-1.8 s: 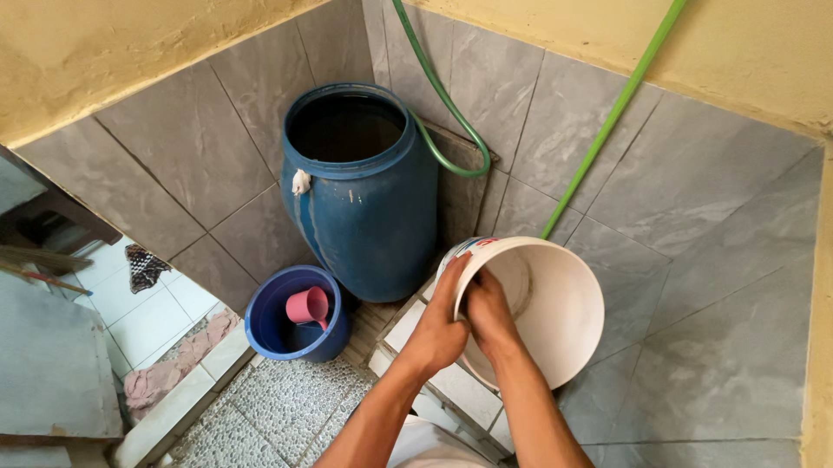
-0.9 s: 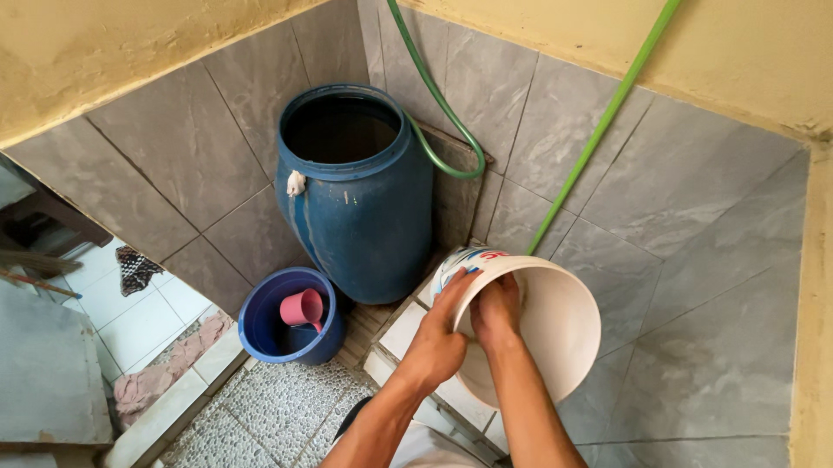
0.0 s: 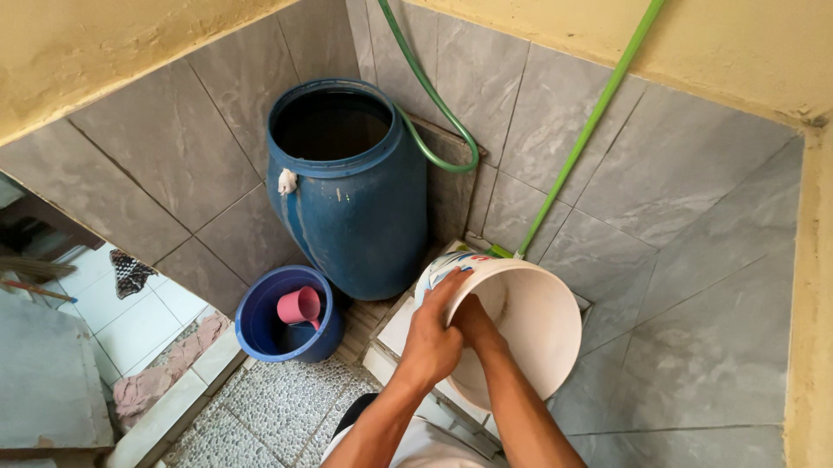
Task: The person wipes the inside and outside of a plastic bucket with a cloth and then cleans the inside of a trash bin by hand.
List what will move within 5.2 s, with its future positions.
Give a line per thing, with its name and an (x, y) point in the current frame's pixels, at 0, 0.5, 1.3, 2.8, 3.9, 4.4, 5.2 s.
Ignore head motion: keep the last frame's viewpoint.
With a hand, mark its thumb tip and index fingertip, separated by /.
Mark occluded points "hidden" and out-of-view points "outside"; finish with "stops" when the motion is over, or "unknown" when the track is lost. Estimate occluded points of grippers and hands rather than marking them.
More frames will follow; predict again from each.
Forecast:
white plastic paint bucket with blue and red label: (501, 328) (512, 320) (501, 306) (510, 297) (500, 292) (512, 303) (470, 286)
gray cloth: hidden hidden (496, 270) (499, 257) (478, 266) (484, 260) (437, 327)
left hand: (446, 336)/(471, 272) (450, 336)/(481, 274) (442, 326)/(464, 263) (449, 321)/(456, 252) (448, 315)/(440, 248) (449, 333)/(458, 255) (422, 295)/(418, 245)
right hand: (441, 313)/(436, 289) (461, 276)/(466, 260) (503, 246)/(504, 233) (501, 245)/(503, 231) (489, 255)/(481, 233) (474, 253)/(473, 237) (431, 332)/(416, 319)

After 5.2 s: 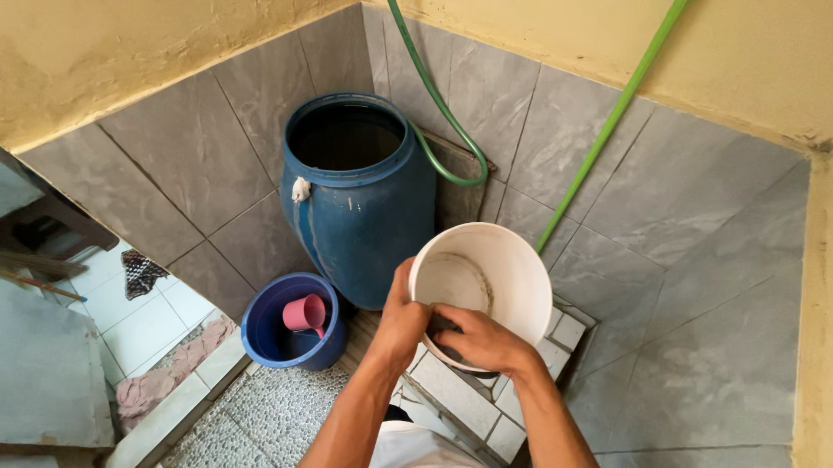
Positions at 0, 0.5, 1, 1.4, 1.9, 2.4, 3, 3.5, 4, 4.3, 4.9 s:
white plastic paint bucket with blue and red label: (479, 295) (473, 296) (453, 311) (451, 249) (431, 252) (412, 246) (427, 258) (421, 253) (433, 264) (435, 277) (438, 285)
gray cloth: (445, 334) (470, 315) (520, 263) (555, 271) (524, 240) (491, 270) (488, 273) (503, 277) (520, 275) (503, 285) (508, 284)
left hand: (432, 302)/(429, 253) (449, 277)/(415, 229) (459, 333)/(432, 298) (402, 222)/(376, 248) (364, 214)/(357, 250) (339, 210)/(337, 248) (353, 218)/(353, 249) (347, 213)/(349, 242) (361, 219)/(358, 246) (368, 228)/(358, 264) (370, 232)/(363, 265)
right hand: (440, 339)/(425, 325) (481, 360)/(461, 316) (510, 291)/(517, 262) (562, 257)/(567, 249) (496, 277)/(495, 252) (487, 296)/(481, 273) (492, 293)/(492, 259) (512, 286)/(512, 255) (530, 275)/(526, 241) (504, 296)/(491, 271) (508, 296)/(499, 268)

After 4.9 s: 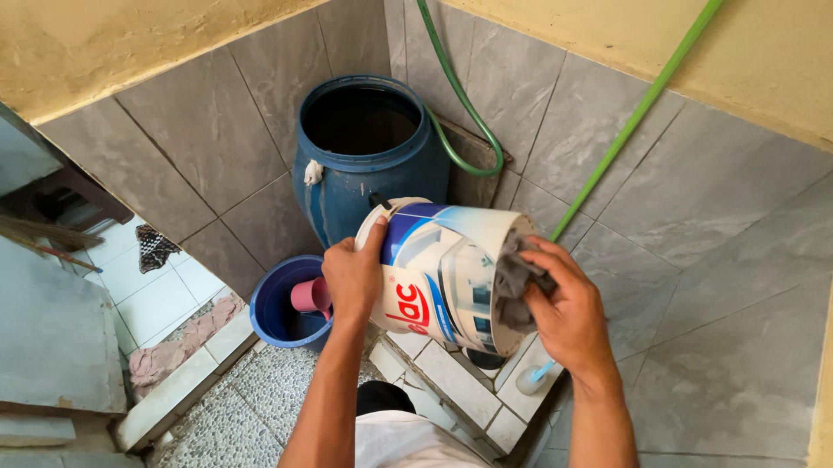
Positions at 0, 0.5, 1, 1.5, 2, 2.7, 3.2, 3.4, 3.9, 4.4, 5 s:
white plastic paint bucket with blue and red label: (446, 276) (434, 267) (435, 257) (432, 254) (438, 283) (433, 268) (431, 277) (414, 255) (420, 258) (428, 293) (429, 301)
gray cloth: (519, 279) (504, 302) (515, 300) (519, 290) (532, 286) (521, 298) (528, 287) (493, 320) (514, 290) (522, 286) (514, 301)
left hand: (381, 220)/(372, 252) (361, 214)/(358, 244) (357, 206)/(356, 236) (357, 199)/(359, 230) (369, 221)/(367, 250) (348, 216)/(350, 244) (356, 216)/(358, 247) (334, 209)/(335, 244) (329, 211)/(339, 238) (351, 226)/(351, 259) (362, 232)/(354, 267)
right hand: (519, 292)/(511, 262) (510, 315)/(501, 284) (521, 307)/(520, 274) (523, 284)/(528, 257) (536, 270)/(547, 243) (527, 285)/(528, 260) (531, 271)/(538, 246) (499, 313)/(493, 287) (518, 275)/(523, 250) (521, 272)/(526, 247) (514, 288)/(511, 263)

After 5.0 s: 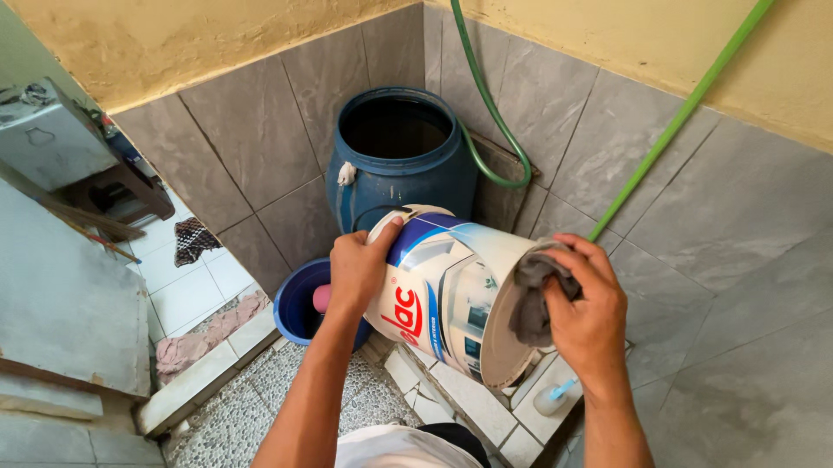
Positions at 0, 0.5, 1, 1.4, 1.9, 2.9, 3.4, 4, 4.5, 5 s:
white plastic paint bucket with blue and red label: (456, 292) (449, 272) (441, 243) (456, 284) (451, 292) (460, 264) (452, 256) (452, 257) (445, 255) (449, 263)
gray cloth: (541, 291) (518, 312) (523, 319) (540, 303) (534, 301) (544, 292) (521, 303) (526, 313) (523, 308) (534, 305)
left hand: (396, 220)/(385, 255) (384, 210)/(374, 244) (361, 196)/(363, 227) (417, 216)/(389, 248) (421, 221)/(393, 249) (416, 205)/(388, 240) (385, 196)/(375, 235) (387, 194)/(374, 229) (376, 193)/(369, 230) (380, 198)/(374, 230)
right hand: (542, 279)/(540, 254) (515, 313)/(504, 288) (527, 304)/(524, 280) (536, 283)/(539, 259) (534, 299)/(533, 276) (540, 273)/(554, 251) (515, 300)/(513, 280) (520, 305)/(517, 284) (525, 310)/(527, 286) (546, 297)/(543, 266)

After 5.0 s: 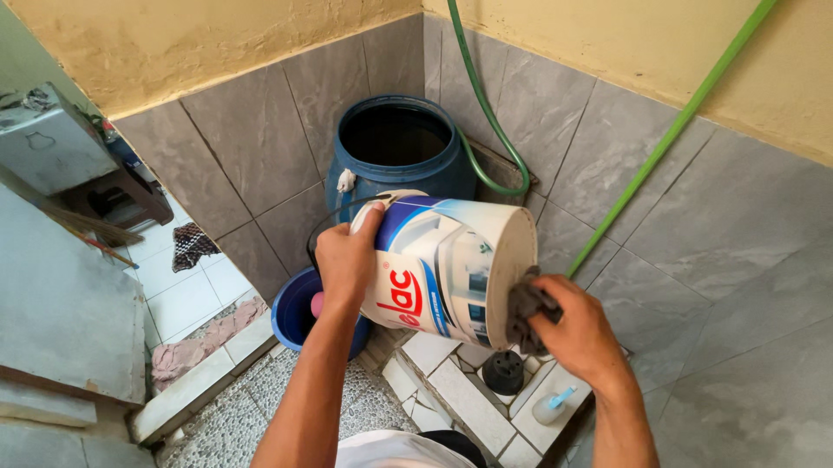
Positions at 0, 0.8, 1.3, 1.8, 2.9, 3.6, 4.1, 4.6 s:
gray cloth: (530, 312) (515, 338) (514, 332) (535, 328) (536, 315) (522, 337) (522, 340) (540, 325)
left hand: (376, 205)/(370, 237) (392, 217)/(378, 252) (372, 205)/(365, 243) (377, 203)/(374, 236) (379, 207)/(381, 236) (385, 208)/(375, 246) (370, 207)/(372, 237) (382, 210)/(384, 241)
right hand: (541, 304)/(538, 273) (514, 337)/(504, 314) (525, 327)/(516, 302) (540, 313)/(533, 287) (548, 307)/(547, 280) (523, 333)/(515, 308) (526, 332)/(519, 303) (546, 304)/(545, 281)

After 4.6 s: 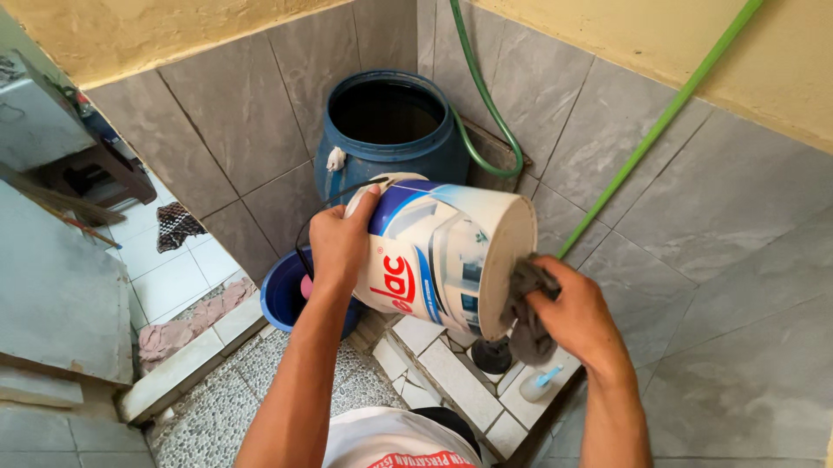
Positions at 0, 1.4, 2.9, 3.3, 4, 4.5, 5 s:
white plastic paint bucket with blue and red label: (444, 255) (438, 254) (444, 265) (449, 281) (447, 274) (453, 279) (449, 270)
gray cloth: (531, 307) (506, 284) (540, 268) (528, 281) (538, 280) (541, 280) (522, 289)
left hand: (372, 188)/(374, 221) (375, 193)/(364, 227) (377, 198)/(379, 224) (392, 207)/(382, 238) (385, 202)/(380, 233) (397, 203)/(388, 234) (392, 200)/(379, 233)
right hand: (537, 285)/(537, 262) (510, 282)/(510, 261) (544, 261)/(555, 234) (531, 277)/(527, 247) (543, 258)/(549, 233) (532, 265)/(538, 238) (512, 287)/(513, 259)

